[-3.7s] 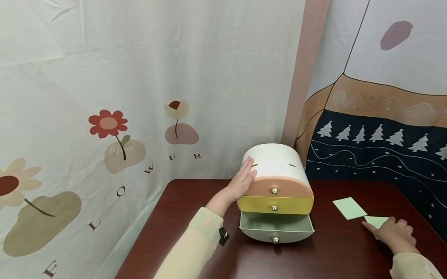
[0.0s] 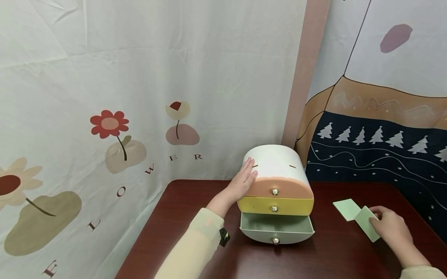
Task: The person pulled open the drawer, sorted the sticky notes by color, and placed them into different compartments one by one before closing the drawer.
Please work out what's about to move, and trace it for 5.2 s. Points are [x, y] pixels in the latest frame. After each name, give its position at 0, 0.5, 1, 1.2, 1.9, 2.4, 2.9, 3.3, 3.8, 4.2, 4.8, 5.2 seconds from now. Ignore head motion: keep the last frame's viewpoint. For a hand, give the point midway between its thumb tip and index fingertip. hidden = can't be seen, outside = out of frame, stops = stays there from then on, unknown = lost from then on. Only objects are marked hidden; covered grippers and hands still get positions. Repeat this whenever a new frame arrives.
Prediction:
light green sticky note pad: [368, 223] [361, 223] [358, 222] [354, 221] [333, 213] [301, 224] [292, 228] [291, 230] [290, 230] [288, 229] [285, 227] [284, 227]
right hand: [368, 214] [360, 214] [356, 213] [352, 211] [327, 213] [300, 229] [290, 233] [289, 235] [286, 237] [287, 237] [283, 233] [282, 234]

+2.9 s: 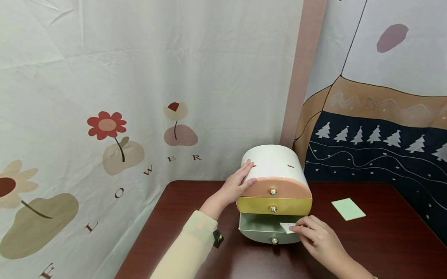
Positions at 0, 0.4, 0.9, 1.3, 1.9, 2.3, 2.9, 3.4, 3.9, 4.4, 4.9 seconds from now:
light green sticky note pad: [291, 228] [290, 230] [288, 230] [287, 229] [283, 228] [282, 227] [279, 226] [274, 224] stops
right hand: [288, 233] [287, 235] [284, 237] [285, 237] [281, 234] [281, 234] [277, 235] [277, 235] [279, 234] [298, 224] [321, 211]

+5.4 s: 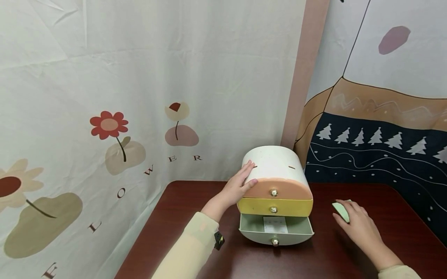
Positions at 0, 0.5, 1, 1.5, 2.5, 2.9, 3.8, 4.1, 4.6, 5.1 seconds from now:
right hand: [330, 209] [335, 209] [337, 207] [342, 206] [349, 211] [345, 211] [346, 214] [347, 213] [351, 210] [353, 205]

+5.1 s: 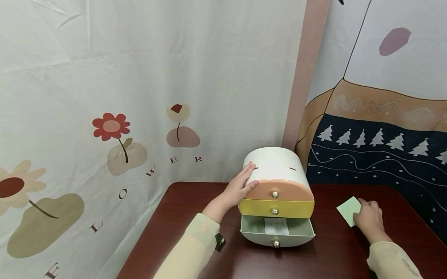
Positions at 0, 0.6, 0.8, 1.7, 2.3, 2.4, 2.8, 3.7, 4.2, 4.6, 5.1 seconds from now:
light green sticky note pad: [350, 211] [344, 211] [343, 210] [339, 210] [336, 210] [336, 210] [337, 209] [331, 210] [326, 215] [320, 219] [304, 223]
right hand: [354, 207] [346, 205] [344, 205] [337, 210] [333, 212] [333, 212] [334, 210] [330, 212] [327, 219] [322, 224] [306, 227]

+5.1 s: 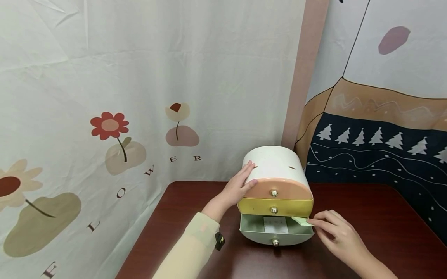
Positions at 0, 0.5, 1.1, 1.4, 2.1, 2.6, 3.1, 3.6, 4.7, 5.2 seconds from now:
light green sticky note pad: [303, 222] [292, 226] [284, 225] [280, 223] [278, 220] stops
right hand: [305, 226] [294, 229] [284, 229] [280, 226] [278, 222] [278, 224] [278, 224] [277, 224] [276, 239] [274, 250]

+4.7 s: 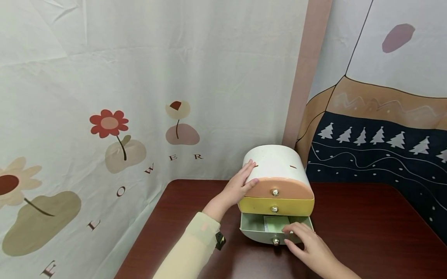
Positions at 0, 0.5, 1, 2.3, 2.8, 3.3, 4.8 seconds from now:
pale green drawer with metal knob: [277, 233] [277, 233] [277, 233] [277, 229] [276, 226] [276, 223] hidden
right hand: [277, 238] [275, 249] [269, 248] [266, 239] [265, 237] [265, 234] unknown

